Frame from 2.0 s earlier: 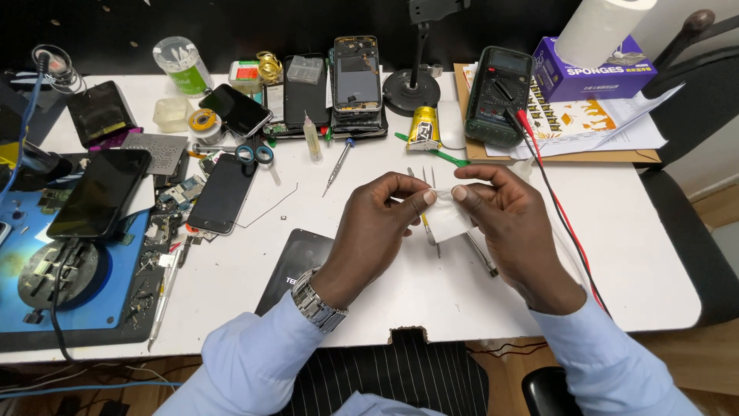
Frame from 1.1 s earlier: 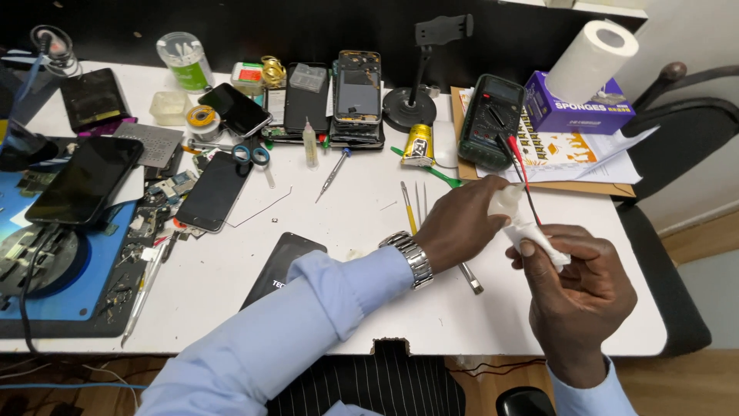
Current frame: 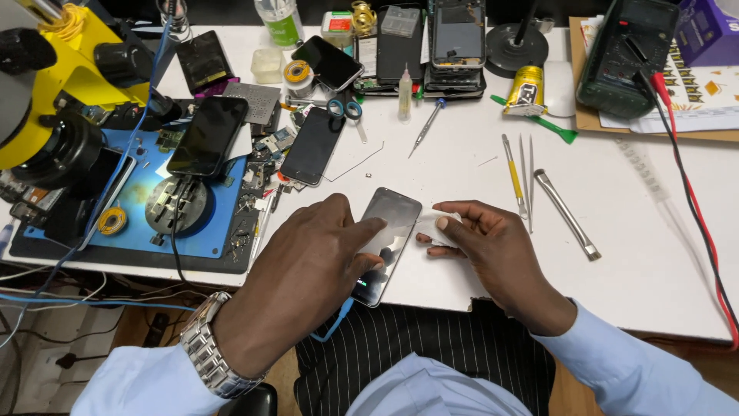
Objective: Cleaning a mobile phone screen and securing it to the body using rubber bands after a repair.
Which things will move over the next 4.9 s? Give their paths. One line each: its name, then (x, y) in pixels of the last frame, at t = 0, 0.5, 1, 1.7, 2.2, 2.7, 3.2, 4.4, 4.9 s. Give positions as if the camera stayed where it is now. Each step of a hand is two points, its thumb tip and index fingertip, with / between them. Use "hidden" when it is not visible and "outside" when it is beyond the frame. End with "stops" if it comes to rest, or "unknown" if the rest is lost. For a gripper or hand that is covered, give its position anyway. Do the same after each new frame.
white tissue: (432, 224) (439, 228) (415, 238) (396, 245) (383, 250) (365, 274) (365, 279) hidden hidden
translucent needle-tip squeeze bottle: (375, 240) (390, 236) (289, 215) (299, 215) stops
black Tecno smartphone: (387, 243) (387, 243) (387, 243) (373, 238) stops
left hand: (375, 262)/(379, 226) (395, 263)/(395, 218) (302, 220)/(261, 214) (367, 285)/(351, 258) (369, 284)/(352, 257) (365, 294)/(346, 253) (361, 298)/(343, 256) stops
right hand: (437, 219)/(429, 209) (442, 225)/(437, 216) (412, 236)/(400, 227) (401, 244)/(393, 229) (395, 270)/(383, 256) (375, 304)/(360, 283) (377, 315)/(364, 291) (355, 306)/(344, 289) (360, 307)/(350, 289)

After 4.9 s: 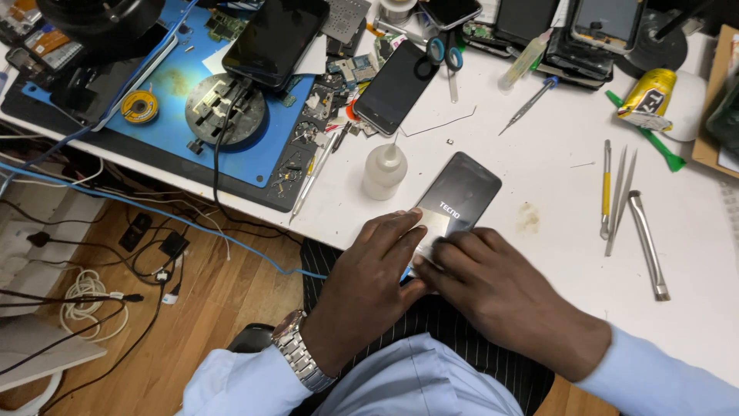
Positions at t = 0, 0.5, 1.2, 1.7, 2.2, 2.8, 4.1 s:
white tissue: hidden (429, 261) (423, 204) (446, 175) (434, 189) (437, 186) (487, 143)
black Tecno smartphone: (451, 210) (450, 209) (460, 195) (448, 207) (458, 200) (455, 205) (501, 186)
left hand: (427, 283)/(425, 228) (429, 275)/(425, 217) (412, 249)/(398, 195) (450, 263)/(418, 189) (454, 262)/(429, 190) (454, 264)/(438, 201) (501, 217)/(481, 169)
right hand: (432, 291)/(421, 267) (443, 298)/(429, 277) (437, 237)/(418, 207) (458, 209)/(440, 181) (451, 224)/(432, 196) (454, 216)/(433, 185) (510, 164)/(483, 152)

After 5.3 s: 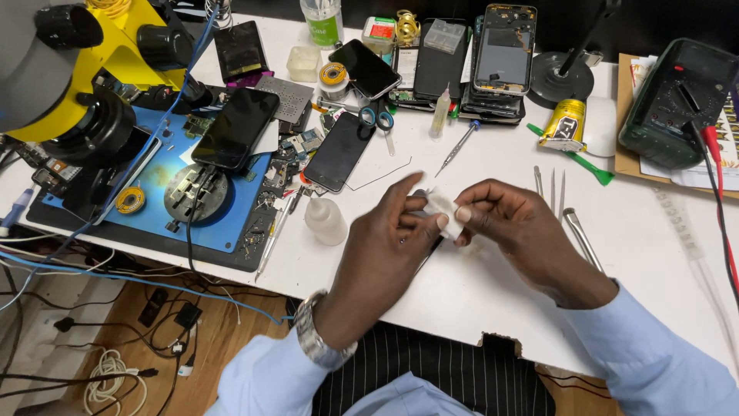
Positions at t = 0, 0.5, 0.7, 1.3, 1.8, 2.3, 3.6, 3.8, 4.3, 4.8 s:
white tissue: (443, 214) (450, 210) (451, 213) (440, 225) (436, 227) (440, 205) (447, 207) (433, 208) (438, 224) (457, 218)
left hand: (441, 219)/(423, 172) (446, 206)/(444, 179) (438, 225)/(449, 186) (421, 194)/(427, 201) (413, 195)/(410, 187) (454, 222)/(420, 161) (453, 220)/(445, 192) (416, 189)/(424, 191) (420, 198)/(412, 181) (464, 241)/(461, 204)
right hand: (459, 215)/(455, 211) (470, 203)/(465, 195) (464, 205)/(459, 199) (465, 210)/(459, 198) (461, 217)/(469, 198) (473, 217)/(474, 185) (460, 216)/(466, 237) (453, 233)/(448, 243) (448, 239)/(444, 232) (464, 220)/(477, 228)

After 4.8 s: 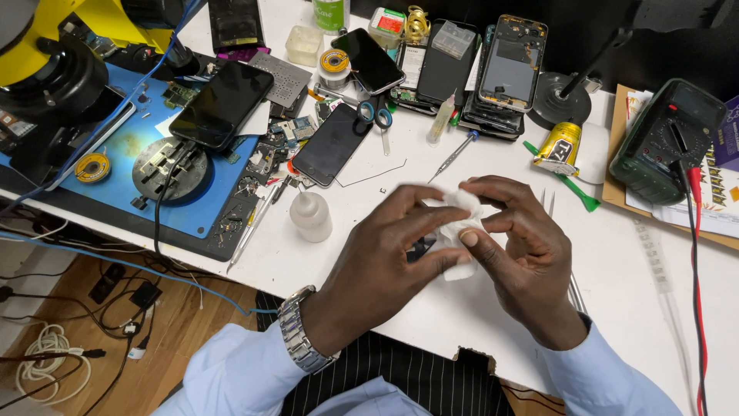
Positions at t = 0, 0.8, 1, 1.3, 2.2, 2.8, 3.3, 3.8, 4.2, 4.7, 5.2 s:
white tissue: (460, 229) (466, 231) (462, 229) (458, 232) (465, 222) (478, 210) (469, 214) (466, 214) (467, 214) (467, 211) (437, 229)
translucent needle-tip squeeze bottle: (311, 216) (311, 216) (311, 216) (311, 216) (311, 216) (326, 225) (407, 211) (409, 218) (404, 222) (415, 125) (406, 128)
left hand: (464, 254)/(466, 214) (461, 248)/(460, 226) (446, 234)/(457, 225) (445, 230)/(453, 223) (455, 234)/(467, 214) (353, 239)/(330, 195) (380, 202)/(412, 182) (392, 210)/(417, 195) (378, 218)/(411, 196) (436, 143)/(410, 108) (386, 228)/(373, 197)
right hand: (467, 232)/(478, 241) (466, 231)/(471, 228) (466, 233)/(467, 211) (460, 230)/(455, 228) (462, 232)/(461, 223) (480, 208)/(472, 196) (472, 219)/(464, 191) (470, 218)/(459, 193) (470, 217)/(458, 193) (469, 213)/(468, 192) (451, 235)/(438, 224)

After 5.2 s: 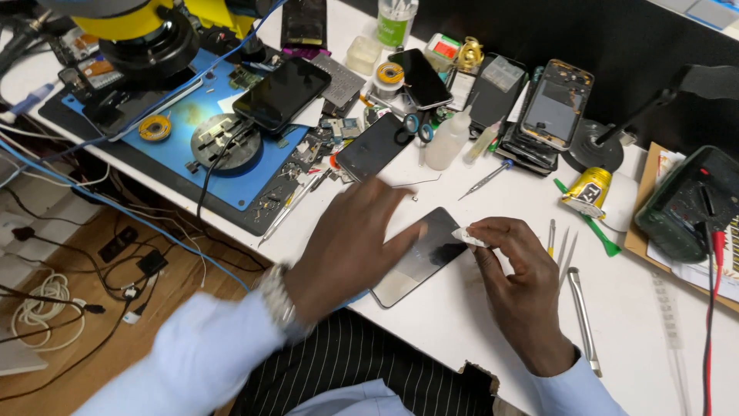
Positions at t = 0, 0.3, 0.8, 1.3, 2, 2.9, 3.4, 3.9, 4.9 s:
white tissue: (468, 237) (422, 245) (378, 242) (377, 263) (436, 242) (394, 239) (378, 238) (399, 240) (440, 245)
left hand: (421, 226)/(412, 197) (399, 310)/(378, 251) (396, 306)/(368, 241) (390, 310)/(369, 239) (403, 304)/(372, 240) (416, 311)/(369, 235) (410, 308)/(369, 234) stops
right hand: (480, 245)/(469, 232) (437, 260)/(427, 240) (417, 292)/(375, 256) (369, 367)/(375, 283) (420, 315)/(434, 250) (380, 314)/(397, 249) (366, 316)/(383, 246) (404, 282)/(407, 229) (427, 286)/(435, 251)

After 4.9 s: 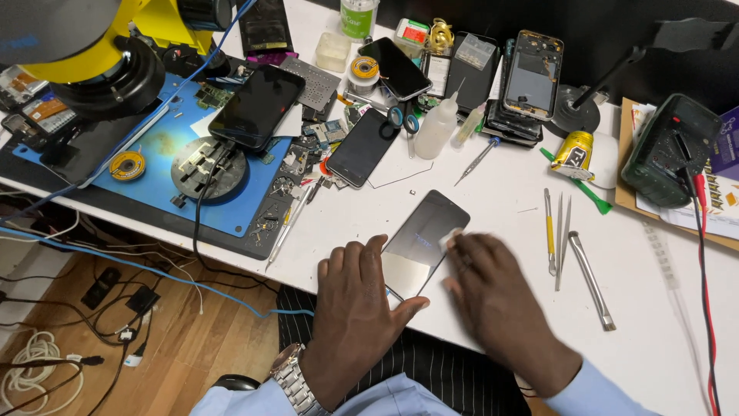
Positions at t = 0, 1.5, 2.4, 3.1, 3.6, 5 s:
white tissue: (451, 238) (490, 274) stops
black Tecno smartphone: (421, 244) (453, 193) (444, 174) (448, 177) (447, 178) (473, 197)
blue charging cable: (303, 312) (424, 307) (424, 292) (426, 292) (426, 292) (426, 304)
left hand: (431, 301)/(381, 240) (413, 151)/(484, 161) (410, 137)/(476, 156) (414, 141)/(477, 158) (413, 142)/(475, 149) (448, 159)/(495, 166)
right hand: (443, 280)/(445, 244) (502, 207)/(500, 199) (489, 250)/(479, 252) (477, 252)/(472, 252) (468, 247)/(475, 235) (527, 210)/(517, 217)

